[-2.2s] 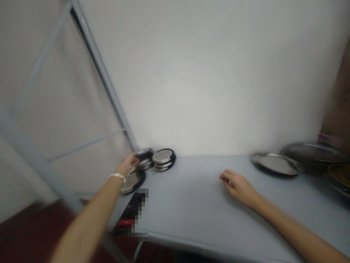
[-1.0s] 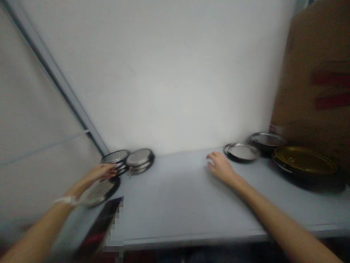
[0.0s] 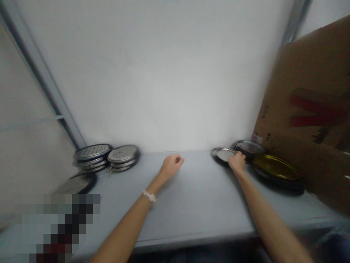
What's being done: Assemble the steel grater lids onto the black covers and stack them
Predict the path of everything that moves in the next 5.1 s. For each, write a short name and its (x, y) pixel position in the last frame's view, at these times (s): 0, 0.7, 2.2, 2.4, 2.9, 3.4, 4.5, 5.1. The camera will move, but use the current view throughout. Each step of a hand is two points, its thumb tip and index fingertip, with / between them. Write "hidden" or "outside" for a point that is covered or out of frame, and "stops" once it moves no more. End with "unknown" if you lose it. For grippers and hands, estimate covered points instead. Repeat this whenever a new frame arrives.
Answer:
plain round steel lid: (227, 155) (222, 155) (185, 163) (181, 162) (172, 152) (181, 191) (191, 205) (187, 204)
perforated steel grater disc: hidden hidden (218, 156) (218, 156) (218, 155) (210, 161) (208, 160) (198, 199)
round black cover: hidden hidden (221, 162) (221, 162) (221, 160) (215, 166) hidden (214, 167)
left hand: (184, 159)/(183, 164) (178, 159)/(178, 164) (174, 161)/(177, 157) (169, 161)/(171, 158) (164, 154)/(163, 153) (179, 177)/(182, 178) (183, 184)/(185, 185) (180, 182)/(183, 185)
right hand: (232, 156)/(236, 154) (233, 158)/(235, 153) (197, 164)/(193, 159) (199, 160)/(197, 154) (228, 159)/(231, 154) (221, 160)/(218, 157) (205, 159)/(210, 153) (204, 213)/(195, 193)

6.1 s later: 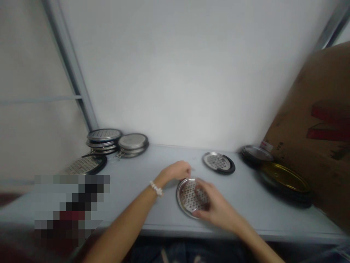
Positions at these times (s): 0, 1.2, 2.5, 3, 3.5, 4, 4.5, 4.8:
perforated steel grater disc: (216, 161) (218, 163) (211, 158) (200, 181) (196, 192) (194, 198) stops
right hand: (197, 214)/(195, 181) (221, 174)/(225, 172) (225, 166)/(225, 169) (216, 181)/(214, 179) (201, 206)/(206, 188) (203, 218)/(205, 195) (203, 216)/(202, 195) (200, 219)/(201, 198)

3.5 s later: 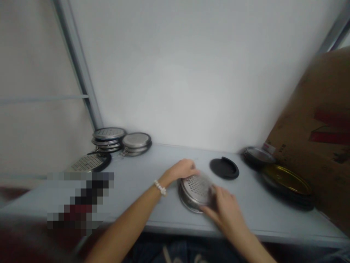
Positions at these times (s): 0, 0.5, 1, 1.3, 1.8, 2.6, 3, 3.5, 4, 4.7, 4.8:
plain round steel lid: (194, 198) (194, 200) (194, 198) (194, 198) (195, 198) (197, 191) (196, 167) hidden hidden hidden hidden
perforated steel grater disc: (198, 191) (197, 197) (196, 196) (196, 195) (196, 195) (198, 189) (198, 163) (210, 164) (212, 168) (218, 168) (219, 168)
round black cover: (224, 168) (224, 168) (224, 168) (224, 168) (224, 168) (223, 168) (222, 169) (217, 166) (215, 168) (223, 169) (223, 170)
left hand: (199, 173)/(194, 173) (198, 191)/(195, 180) (191, 192)/(193, 179) (189, 193)/(194, 179) (187, 192)/(194, 178) (196, 173)/(190, 176) (192, 156)/(188, 160) (197, 160)/(194, 159) (199, 161)/(195, 163) (194, 171)/(194, 171) (193, 172)/(193, 172)
right hand: (203, 205)/(208, 188) (204, 216)/(207, 194) (205, 215)/(204, 195) (202, 218)/(203, 197) (202, 216)/(202, 199) (226, 161)/(229, 158) (229, 164)/(229, 166) (217, 159)/(215, 161) (214, 159)/(212, 160) (222, 160)/(220, 161) (223, 161)/(221, 161)

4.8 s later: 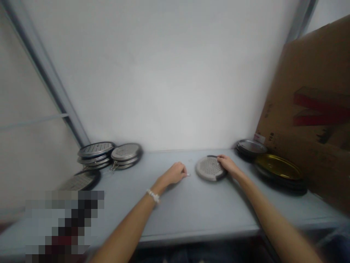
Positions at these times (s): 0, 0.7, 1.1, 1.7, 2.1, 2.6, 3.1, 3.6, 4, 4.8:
small white adhesive strip: (188, 175) (197, 151) (205, 152) (194, 158) (186, 165) (191, 163) (191, 163) (191, 163) (191, 164) (189, 165)
left hand: (188, 175)/(187, 176) (197, 150)/(197, 151) (191, 160)/(190, 161) (193, 157)/(191, 163) (188, 162)/(186, 168) (192, 164)/(193, 166) (191, 167)/(192, 166) (191, 167)/(192, 167) (190, 167)/(191, 168) (185, 168)/(184, 170)
right hand: (217, 159)/(215, 159) (197, 149)/(197, 154) (206, 146)/(206, 150) (195, 154)/(193, 157) (188, 164)/(187, 165) (193, 162)/(190, 167) (193, 162)/(190, 168) (194, 164)/(192, 171) (193, 164)/(192, 171) (194, 167)/(190, 172)

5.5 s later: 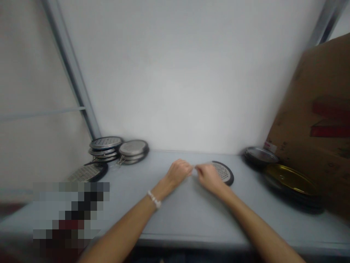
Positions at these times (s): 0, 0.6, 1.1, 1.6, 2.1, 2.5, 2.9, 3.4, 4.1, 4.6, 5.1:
perforated steel grater disc: (221, 172) (221, 172) (221, 172) (221, 172) (221, 172) (221, 172) (221, 172) (221, 172) (221, 172) (208, 176) hidden
round black cover: (226, 175) (226, 175) (226, 175) (226, 175) (226, 175) (226, 175) (226, 175) (226, 175) (226, 175) (213, 175) (193, 161)
small white adhesive strip: (194, 169) (196, 164) (193, 166) (194, 166) (194, 166) (193, 167) (193, 167) (194, 164) (222, 156) (217, 163) (209, 164)
left hand: (191, 171)/(189, 173) (194, 167)/(194, 168) (194, 166)/(193, 167) (193, 167)/(192, 168) (193, 169)/(193, 169) (193, 168)/(192, 168) (193, 168)/(193, 169) (194, 165)/(195, 165) (197, 177)/(198, 168) (203, 189)/(206, 171) (188, 161)/(188, 150)
right hand: (200, 170)/(196, 175) (198, 165)/(196, 172) (197, 168)/(194, 173) (198, 167)/(194, 172) (198, 168)/(196, 172) (197, 169)/(194, 174) (197, 169)/(195, 174) (194, 168)/(192, 165) (221, 156)/(219, 162) (215, 155)/(216, 160) (208, 156)/(206, 160)

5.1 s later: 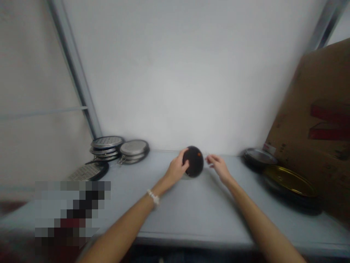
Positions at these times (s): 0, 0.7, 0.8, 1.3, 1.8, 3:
small white adhesive strip: (208, 164) (192, 173) (192, 173) (192, 174) (193, 173) hidden
left hand: (188, 161)/(188, 150) (185, 169)/(184, 161) (187, 171)/(189, 168) (191, 174)/(193, 175) (187, 171)/(191, 175) (189, 173)/(191, 176)
right hand: (207, 156)/(205, 161) (193, 173)/(189, 175) (194, 174)/(189, 176) (195, 174)/(191, 176) stops

